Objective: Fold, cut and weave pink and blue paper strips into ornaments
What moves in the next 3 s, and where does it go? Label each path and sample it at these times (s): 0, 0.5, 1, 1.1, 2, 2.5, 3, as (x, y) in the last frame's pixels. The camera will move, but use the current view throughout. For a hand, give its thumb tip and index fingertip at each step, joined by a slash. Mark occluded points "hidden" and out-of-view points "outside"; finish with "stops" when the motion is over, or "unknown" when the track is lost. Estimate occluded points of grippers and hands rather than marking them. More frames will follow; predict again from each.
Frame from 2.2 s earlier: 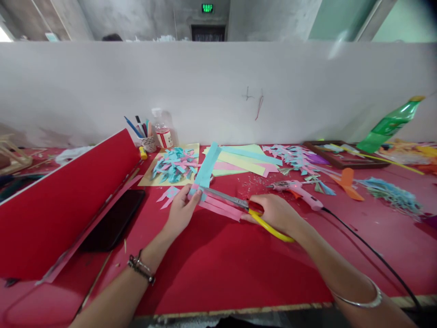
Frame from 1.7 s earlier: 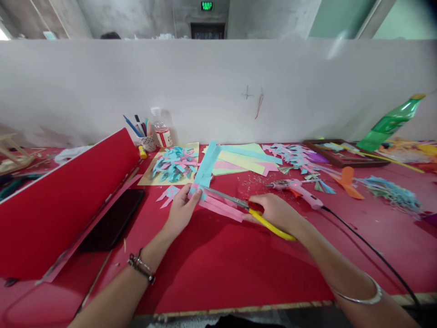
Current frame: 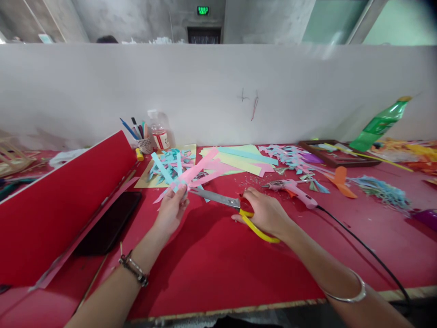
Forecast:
scissors with yellow and red handles: (240, 206) (241, 203) (242, 204) (242, 204) (242, 207) (248, 198) (250, 195)
pink and blue woven paper ornament: (183, 184) (186, 186) (187, 188) (187, 188) (186, 189) (181, 185) (159, 176)
left hand: (188, 186)/(185, 189) (191, 187)/(189, 187) (192, 189)/(192, 190) (193, 189)/(193, 190) (195, 190)/(191, 195) (187, 187)/(184, 187) (161, 174)/(162, 178)
right hand: (237, 213)/(242, 200) (237, 210)/(246, 202) (237, 212)/(245, 204) (236, 213)/(244, 205) (237, 215)/(248, 212) (242, 204)/(255, 205) (243, 198)/(255, 202)

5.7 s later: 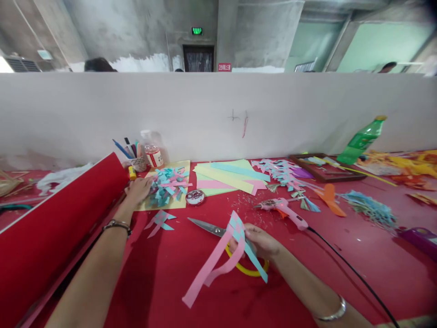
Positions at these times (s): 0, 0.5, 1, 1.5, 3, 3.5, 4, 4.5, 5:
scissors with yellow and red handles: (225, 236) (225, 236) (225, 236) (225, 236) (225, 236) (225, 236) (227, 236) (231, 233) (242, 222)
pink and blue woven paper ornament: (236, 228) (231, 201) (213, 196) (219, 216) (220, 215) (222, 211) (197, 217) (185, 203) (169, 198)
right hand: (245, 233)/(237, 245) (236, 210)/(232, 217) (218, 211)/(215, 213) (220, 220)/(222, 231) (218, 224)/(219, 225) (222, 218)/(223, 226) (217, 236)/(217, 231) (240, 247)/(236, 236) (231, 239)/(236, 232)

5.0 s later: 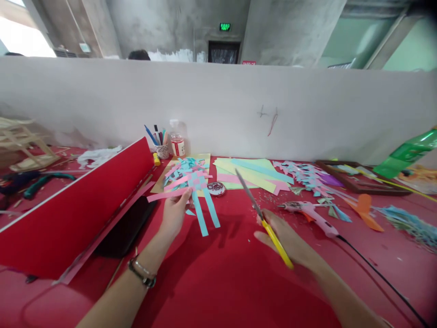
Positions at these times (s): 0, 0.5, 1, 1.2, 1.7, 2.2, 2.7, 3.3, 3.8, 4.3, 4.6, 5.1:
scissors with yellow and red handles: (262, 217) (258, 232) (259, 232) (259, 233) (260, 233) (257, 228) (257, 236) (257, 237) (257, 236) (269, 215) (271, 218) (273, 222)
pink and blue woven paper ornament: (197, 181) (198, 182) (203, 185) (203, 185) (205, 185) (203, 184) (203, 184) (209, 186) (207, 186) (223, 209) (247, 234) (248, 239)
left hand: (192, 189)/(192, 194) (191, 189)/(190, 196) (196, 193)/(196, 196) (197, 193)/(197, 198) (198, 194)/(197, 201) (196, 192)/(195, 197) (198, 195)/(198, 202) (201, 198)/(203, 200) (200, 197)/(201, 199) (214, 215)/(219, 215) (228, 236)/(240, 225) (241, 236)/(241, 242)
right hand: (255, 229)/(260, 224) (256, 240)/(261, 235) (255, 242)/(262, 239) (256, 242)/(261, 239) (257, 243)/(265, 242) (256, 245)/(259, 231) (253, 256)/(260, 241) (255, 250)/(257, 240) (255, 249)/(261, 244) (259, 224)/(265, 231) (251, 231)/(261, 231) (250, 234)/(261, 234)

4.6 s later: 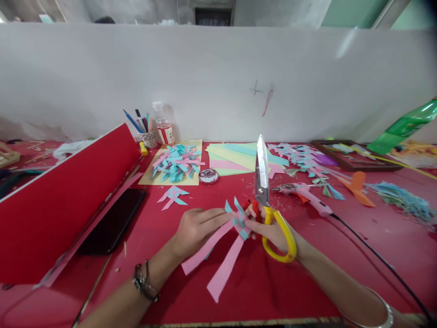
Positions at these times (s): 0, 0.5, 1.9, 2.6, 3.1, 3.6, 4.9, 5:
scissors with yellow and red handles: (265, 202) (267, 207) (254, 218) (255, 218) (257, 217) (257, 211) (258, 218) (258, 218)
pink and blue woven paper ornament: (240, 221) (241, 227) (194, 175) (195, 175) (195, 175) (189, 172) (199, 174) (200, 174)
left hand: (220, 225)/(232, 214) (234, 225)/(234, 230) (188, 187)/(190, 195) (189, 188)/(192, 196) (190, 188)/(191, 195) (187, 186)/(189, 190) (190, 187)/(196, 184) (189, 188)/(195, 184)
right hand: (244, 219)/(255, 217) (243, 221)/(255, 220) (249, 228)/(256, 222) (250, 228)/(260, 225) (251, 229)/(257, 223) (253, 222)/(259, 216) (255, 230)/(255, 217) (255, 230)/(255, 217)

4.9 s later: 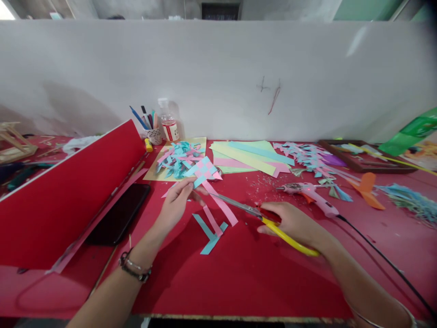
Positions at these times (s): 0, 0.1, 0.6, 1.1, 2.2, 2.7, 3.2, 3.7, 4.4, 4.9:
scissors with yellow and red handles: (261, 216) (261, 216) (262, 216) (259, 208) (245, 212) stops
pink and blue woven paper ornament: (203, 170) (204, 171) (204, 170) (192, 165) (250, 199) (250, 200) (249, 201) (251, 198) (238, 211) (240, 206)
blue paper strip offcut: (214, 239) (214, 239) (214, 239) (214, 239) (214, 239) (215, 223) (211, 227) (195, 186) hidden hidden
blue paper strip offcut: (203, 226) (203, 226) (203, 226) (203, 226) (203, 226) (195, 214) (181, 224) hidden hidden hidden
pink paper strip offcut: (212, 220) (212, 220) (212, 220) (212, 220) (212, 220) (207, 210) (192, 217) hidden hidden hidden
left hand: (194, 183)/(200, 181) (192, 184)/(199, 180) (192, 184)/(199, 180) (186, 179)/(189, 172) (220, 225)/(210, 201) (203, 231)/(212, 217) (204, 233)/(201, 231) (186, 191)/(186, 196) (169, 143)/(168, 147) (169, 143)/(170, 146)
right hand: (258, 228)/(258, 215) (258, 228)/(258, 215) (259, 227)/(263, 222) (257, 217)/(268, 217) (254, 205)/(257, 212) (255, 206)/(259, 213) (252, 206)/(259, 213) (254, 200)/(259, 209) (243, 212)/(248, 223) (247, 204)/(251, 219)

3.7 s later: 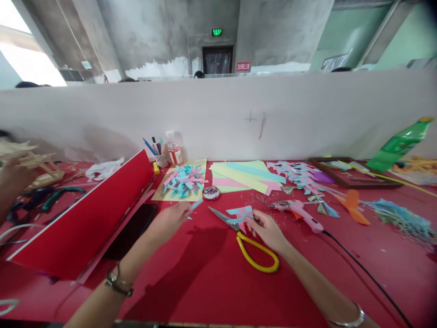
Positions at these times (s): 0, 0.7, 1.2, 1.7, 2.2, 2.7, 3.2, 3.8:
pink and blue woven paper ornament: (243, 215) (233, 225) (234, 221) (218, 231) (205, 228) (202, 216) (179, 210) (175, 214)
left hand: (189, 210)/(188, 214) (175, 167)/(174, 170) (175, 168)/(176, 170) (218, 229)/(218, 237) (195, 223)/(197, 227) (199, 225)/(204, 233) (173, 215)/(174, 210) (183, 232)/(180, 216)
right hand: (245, 218)/(250, 225) (237, 228)/(242, 238) (240, 221)/(244, 234) (222, 226)/(229, 239) (210, 223)/(218, 234) (205, 216)/(203, 225) (222, 217)/(222, 224) (218, 220)/(217, 227)

